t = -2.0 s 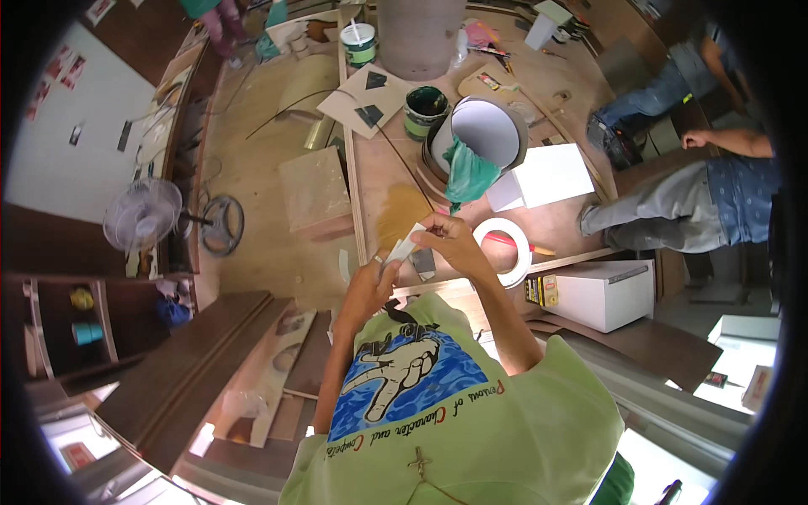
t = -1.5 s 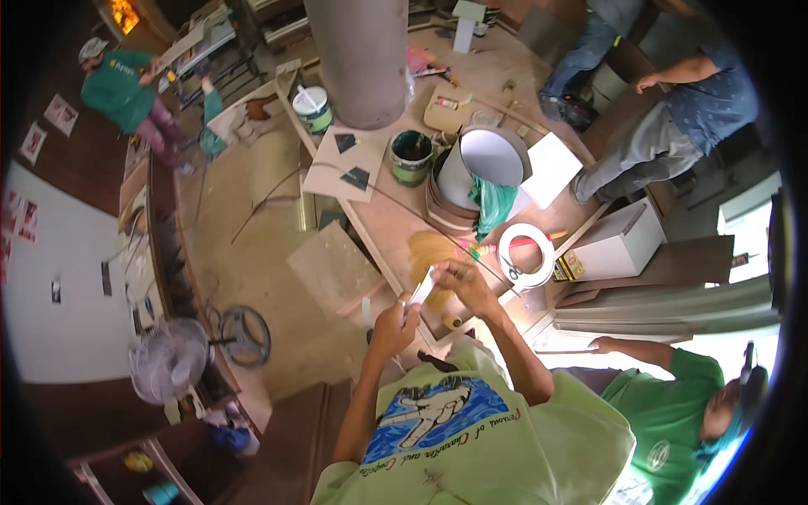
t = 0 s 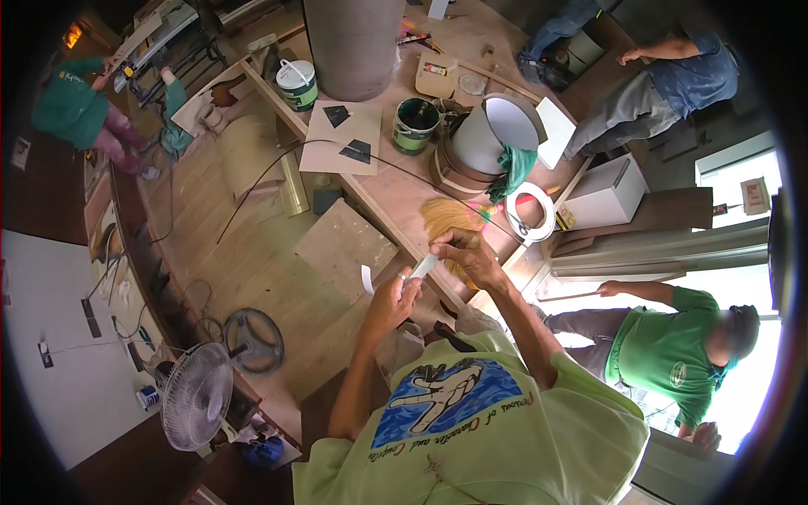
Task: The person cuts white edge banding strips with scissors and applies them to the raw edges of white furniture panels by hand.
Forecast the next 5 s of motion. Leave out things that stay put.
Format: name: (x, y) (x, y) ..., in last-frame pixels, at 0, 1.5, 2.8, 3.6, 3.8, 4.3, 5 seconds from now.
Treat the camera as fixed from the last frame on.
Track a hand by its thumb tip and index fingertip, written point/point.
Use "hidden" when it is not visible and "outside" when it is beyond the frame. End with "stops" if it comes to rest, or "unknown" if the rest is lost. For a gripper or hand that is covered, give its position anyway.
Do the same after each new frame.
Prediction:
white edge banding strips: (420, 270) (413, 266) (415, 239) (320, 174) (358, 155) (374, 22) outside
left hand: (417, 281)/(418, 282) (411, 279)/(411, 281) (407, 254)/(403, 255) (324, 162)/(325, 152) (354, 138)/(359, 125) outside outside
right hand: (437, 248)/(434, 247) (517, 248)/(507, 247) (435, 234)/(436, 225) (330, 204)/(329, 216) (343, 165)/(338, 175) (370, 65)/(363, 77) (414, 6)/(396, 28)

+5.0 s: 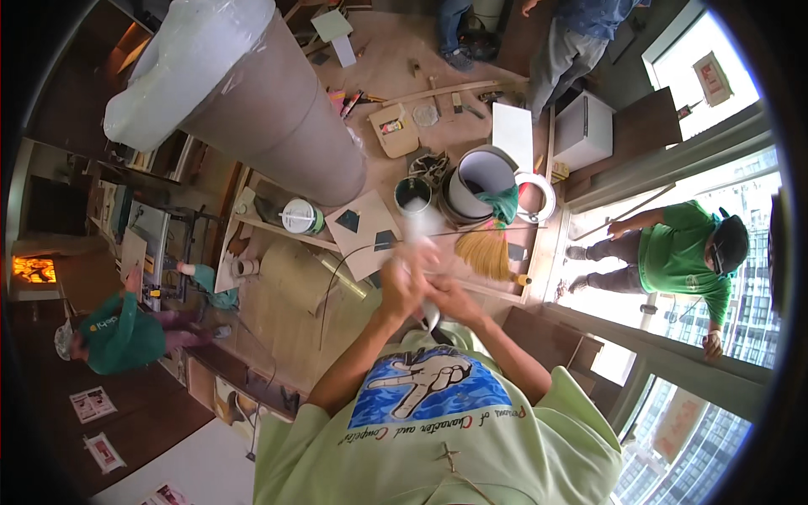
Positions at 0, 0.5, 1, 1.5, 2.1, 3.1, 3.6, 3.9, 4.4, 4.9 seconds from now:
white edge banding strips: (417, 252) (435, 220) (514, 134) (578, 144) (594, 69) outside outside outside outside outside
left hand: (417, 252)/(419, 240) (439, 231)/(447, 224) (514, 150)/(524, 138) (587, 129)/(592, 115) (578, 58)/(585, 56) outside outside outside outside outside
right hand: (420, 288)/(415, 294) (430, 271)/(427, 264) (474, 195)/(474, 181) (528, 158)/(525, 152) (512, 111)/(512, 113) outside outside outside outside outside

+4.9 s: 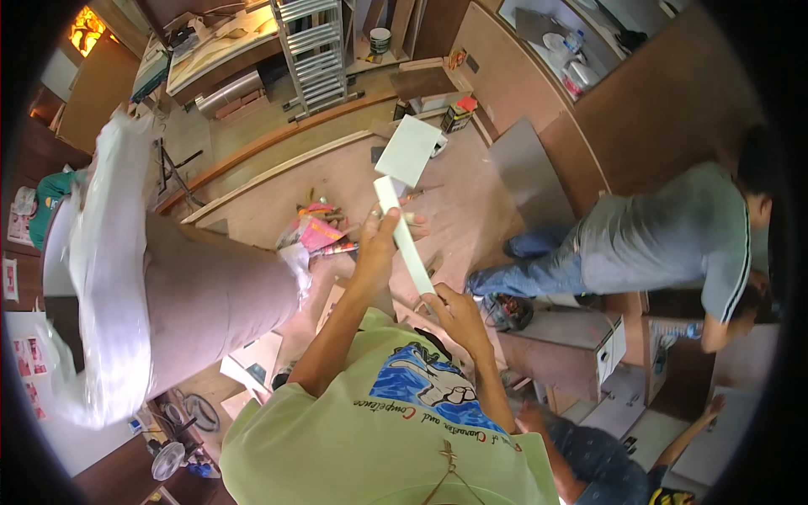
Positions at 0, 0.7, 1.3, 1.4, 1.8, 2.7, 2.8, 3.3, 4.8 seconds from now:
white edge banding strips: (401, 231) (296, 121) (286, 75) (291, 57) (289, 6) outside outside outside outside
left hand: (396, 209)/(403, 202) (281, 106)/(285, 107) (278, 59)/(279, 61) (287, 40)/(288, 44) outside outside outside outside outside
right hand: (430, 297)/(432, 298) (360, 142)/(361, 148) (336, 96)/(338, 103) (334, 81)/(335, 87) (321, 29)/(323, 30) outside outside outside outside/(282, 3)

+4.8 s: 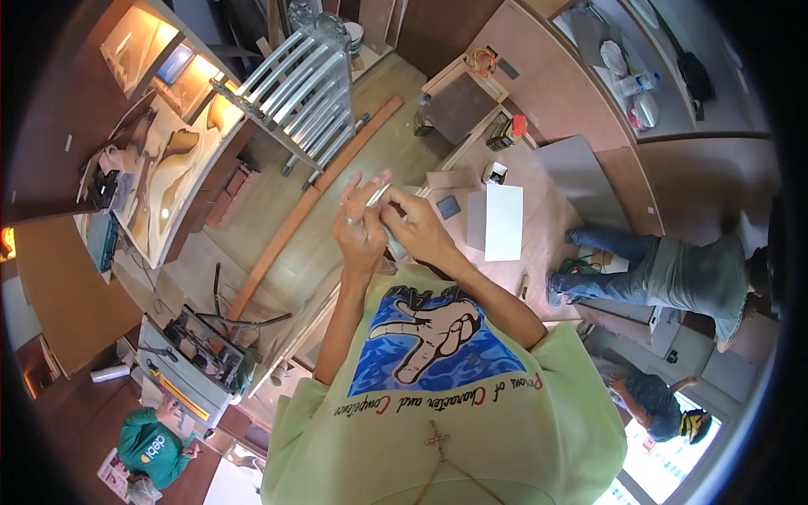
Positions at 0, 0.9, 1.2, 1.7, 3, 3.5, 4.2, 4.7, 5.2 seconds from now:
white edge banding strips: (379, 202) (354, 191) (361, 199) (349, 206) (342, 204) (341, 156) (390, 93) (416, 75) (433, 72)
single white edge banding strip: hidden hidden hidden hidden hidden hidden (406, 101) (424, 88) (432, 85)
left hand: (371, 195)/(374, 178) (344, 171)/(342, 152) (353, 179)/(352, 160) (344, 205)/(351, 188) (338, 201)/(339, 190) (342, 148)/(335, 142) (393, 82)/(393, 82) (425, 71)/(423, 78) (441, 74)/(437, 78)
right hand: (379, 206)/(378, 208) (366, 211)/(368, 209) (372, 218)/(375, 217) (369, 235)/(371, 235) (360, 229)/(365, 228) (355, 175)/(357, 171) (408, 102)/(407, 105) (427, 85)/(424, 87) (432, 85)/(427, 88)

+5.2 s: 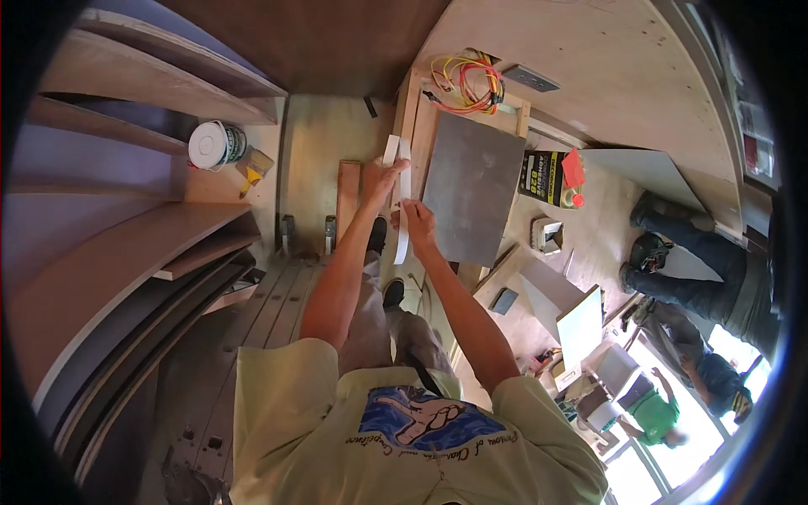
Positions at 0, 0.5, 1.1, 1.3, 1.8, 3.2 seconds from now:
white edge banding strips: (388, 162) (394, 146) (395, 143) (396, 141) (380, 144) (492, 339)
single white edge banding strip: (405, 198) (405, 182) (406, 179) (407, 179) (408, 177) hidden
left hand: (407, 163)/(402, 165) (406, 147)/(395, 148) (406, 144)/(394, 144) (406, 141)/(395, 143) (391, 145)/(380, 152) (485, 355)/(493, 349)
right hand: (406, 200)/(400, 208) (408, 179)/(405, 184) (407, 176)/(403, 182) (408, 176)/(404, 182) (406, 180)/(404, 183) (460, 361)/(457, 355)

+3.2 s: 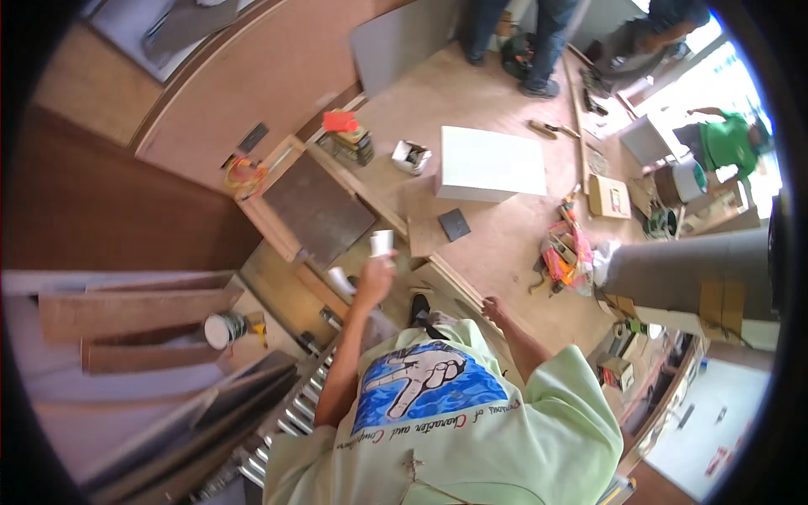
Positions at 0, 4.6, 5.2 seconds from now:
white edge banding strips: (379, 250) (445, 334) (443, 332)
left hand: (390, 265)/(397, 255) (444, 341)/(440, 338) (440, 339)/(437, 337)
right hand: (484, 299)/(483, 299) (450, 310)/(445, 310) (448, 310)/(443, 311)

